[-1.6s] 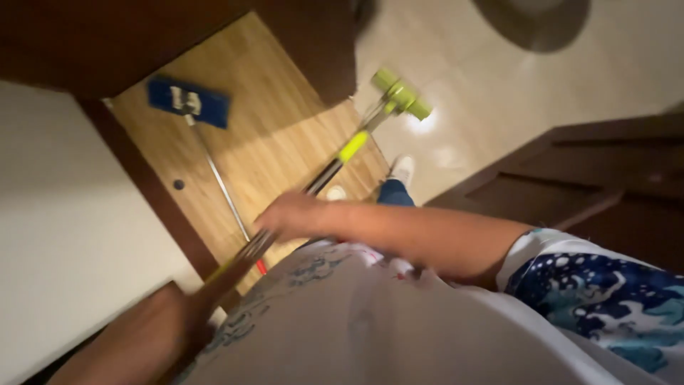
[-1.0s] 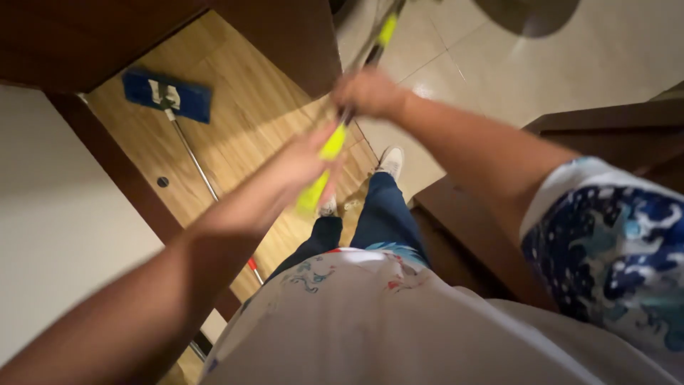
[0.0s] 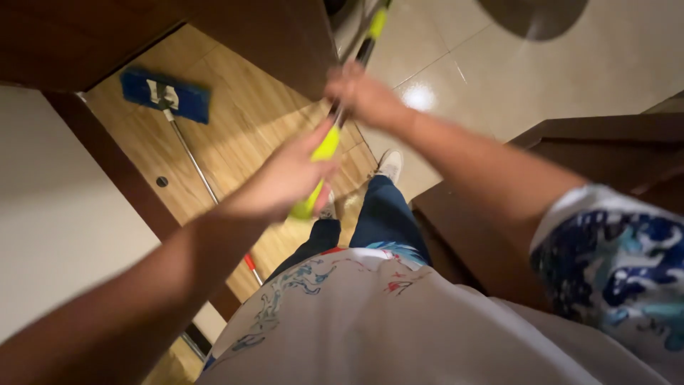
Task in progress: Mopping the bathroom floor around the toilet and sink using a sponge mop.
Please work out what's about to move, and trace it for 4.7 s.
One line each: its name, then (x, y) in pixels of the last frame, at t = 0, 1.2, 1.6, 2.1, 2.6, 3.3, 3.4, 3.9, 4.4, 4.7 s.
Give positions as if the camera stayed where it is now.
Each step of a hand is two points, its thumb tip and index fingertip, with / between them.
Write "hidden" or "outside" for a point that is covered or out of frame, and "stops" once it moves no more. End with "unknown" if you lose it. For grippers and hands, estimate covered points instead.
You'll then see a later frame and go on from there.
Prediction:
lime green sponge mop: (340, 111) (358, 33) (339, 98) (345, 109) (344, 103) (396, 142) (439, 117) (400, 143) (396, 156) (500, 110)
left hand: (337, 165)/(330, 119) (362, 63)/(355, 25) (304, 208)/(303, 157) (295, 237)/(297, 175) (292, 221)/(306, 159) (305, 238)/(334, 181) (359, 183)/(402, 139) (292, 218)/(335, 175) (286, 254)/(316, 200) (469, 148)/(500, 112)
right hand: (340, 114)/(332, 102) (363, 42)/(360, 25) (325, 132)/(325, 127) (323, 156)/(320, 156) (332, 138)/(334, 135) (351, 179)/(349, 168) (401, 144)/(400, 132) (359, 163)/(359, 162) (346, 196)/(345, 187) (478, 117)/(476, 107)

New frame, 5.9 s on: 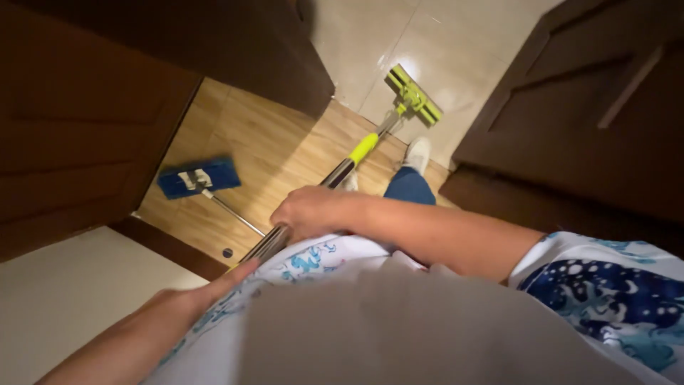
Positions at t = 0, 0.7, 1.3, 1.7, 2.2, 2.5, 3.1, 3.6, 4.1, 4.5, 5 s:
lime green sponge mop: (333, 180) (426, 148) (388, 244) (366, 271) (348, 256) (331, 280) (338, 220) (345, 240) (384, 159) (351, 269) (428, 116)
left hand: (240, 282)/(238, 282) (397, 225)/(413, 178) outside/(337, 347) outside/(322, 361) outside/(325, 355) outside/(304, 376) (345, 321)/(327, 276) outside/(316, 324) (369, 242)/(373, 190) outside/(311, 356) (413, 172)/(428, 123)
right hand: (288, 245)/(287, 232) (409, 169)/(406, 156) (354, 296)/(349, 290) (344, 313)/(338, 309) (349, 285)/(336, 286) (329, 328)/(321, 326) (351, 237)/(341, 239) (335, 280)/(332, 277) (381, 161)/(376, 155) (331, 332)/(325, 323) (426, 132)/(419, 100)

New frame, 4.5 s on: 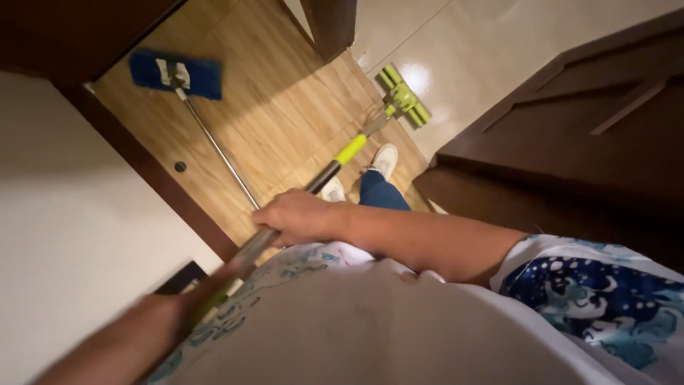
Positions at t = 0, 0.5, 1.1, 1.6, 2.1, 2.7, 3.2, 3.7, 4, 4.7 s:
lime green sponge mop: (317, 184) (448, 70) (294, 186) (465, 53) (472, 31) (369, 66) outside (392, 40) (351, 60) outside
left hand: (215, 311)/(243, 252) (414, 113)/(446, 72) (155, 332)/(195, 261) (428, 111)/(438, 72) (420, 72)/(443, 45) (222, 151)/(266, 101) outside (276, 89)/(335, 54) (184, 143)/(250, 94) (511, 3)/outside
right hand: (271, 243)/(269, 232) (437, 93)/(442, 57) (242, 243)/(246, 230) (432, 83)/(434, 73) (439, 67)/(445, 55) (315, 122)/(313, 111) outside (333, 86)/(329, 74) (268, 125)/(266, 107) (508, 1)/outside

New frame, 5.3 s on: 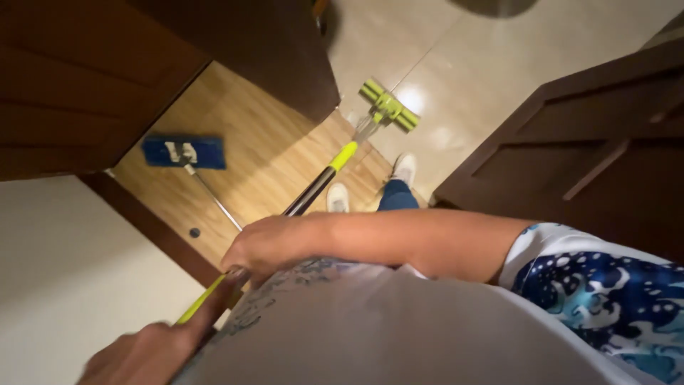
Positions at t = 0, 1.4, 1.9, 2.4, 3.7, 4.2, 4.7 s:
lime green sponge mop: (306, 199) (339, 90) (333, 149) (341, 70) (327, 59) (353, 106) (343, 115)
left hand: (174, 365)/(221, 289) (331, 190)/(319, 134) (339, 275)/(321, 209) (348, 117)/(345, 69) (306, 134)/(315, 81) (303, 226)/(316, 169) (268, 221)/(305, 157)
right hand: (257, 291)/(238, 280) (337, 149)/(322, 143) (334, 200)/(324, 197) (346, 83)/(331, 75) (316, 83)/(312, 76) (329, 159)/(330, 153) (318, 150)/(319, 147)

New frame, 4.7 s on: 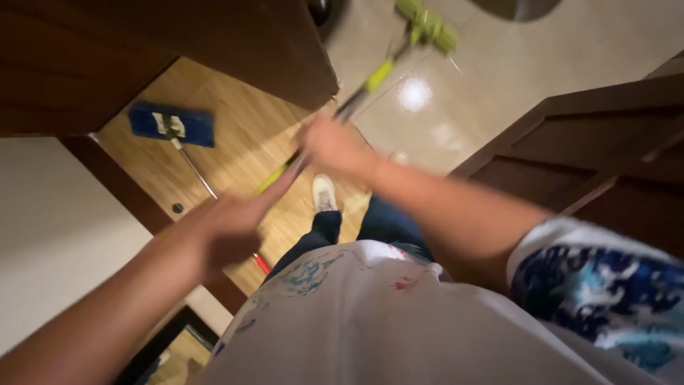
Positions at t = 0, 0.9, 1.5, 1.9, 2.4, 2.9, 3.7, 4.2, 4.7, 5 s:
lime green sponge mop: (337, 120) (483, 90) (380, 162) (536, 72) (492, 87) (347, 151) (421, 115) (355, 162) (511, 74) (409, 106)
left hand: (238, 232)/(288, 165) (436, 142)/(486, 100) (304, 251)/(296, 222) (527, 105)/(564, 59) (424, 135)/(475, 99) (175, 284)/(248, 211) (329, 173)/(381, 151) (200, 286)/(259, 220) (470, 110)/(512, 79) (311, 176)/(360, 136)
right hand: (309, 149)/(311, 145) (467, 101)/(467, 90) (333, 201)/(331, 197) (496, 95)/(497, 85) (453, 105)/(451, 95) (274, 198)/(284, 188) (380, 141)/(378, 132) (293, 215)/(290, 205) (494, 87)/(499, 66) (368, 135)/(372, 128)

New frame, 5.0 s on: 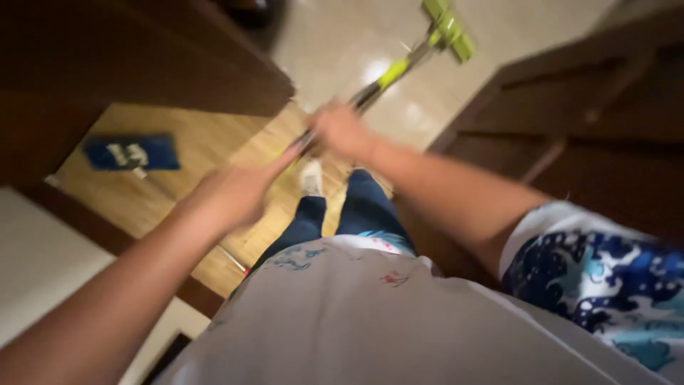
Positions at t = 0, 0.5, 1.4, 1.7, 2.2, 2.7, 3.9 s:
lime green sponge mop: (348, 109) (252, 195) (261, 208) (278, 131) (293, 100) (253, 206) (314, 155)
left hand: (256, 200)/(299, 150) (192, 356)/(204, 264) (233, 290)/(226, 216) (262, 273)/(248, 203) (290, 197)/(285, 135) outside/(166, 305) (193, 295)/(238, 225)
right hand: (317, 142)/(320, 134) (239, 269)/(234, 257) (255, 296)/(252, 288) (283, 189)/(276, 187) (304, 120)/(297, 114) (224, 273)/(226, 263) (273, 204)/(274, 198)

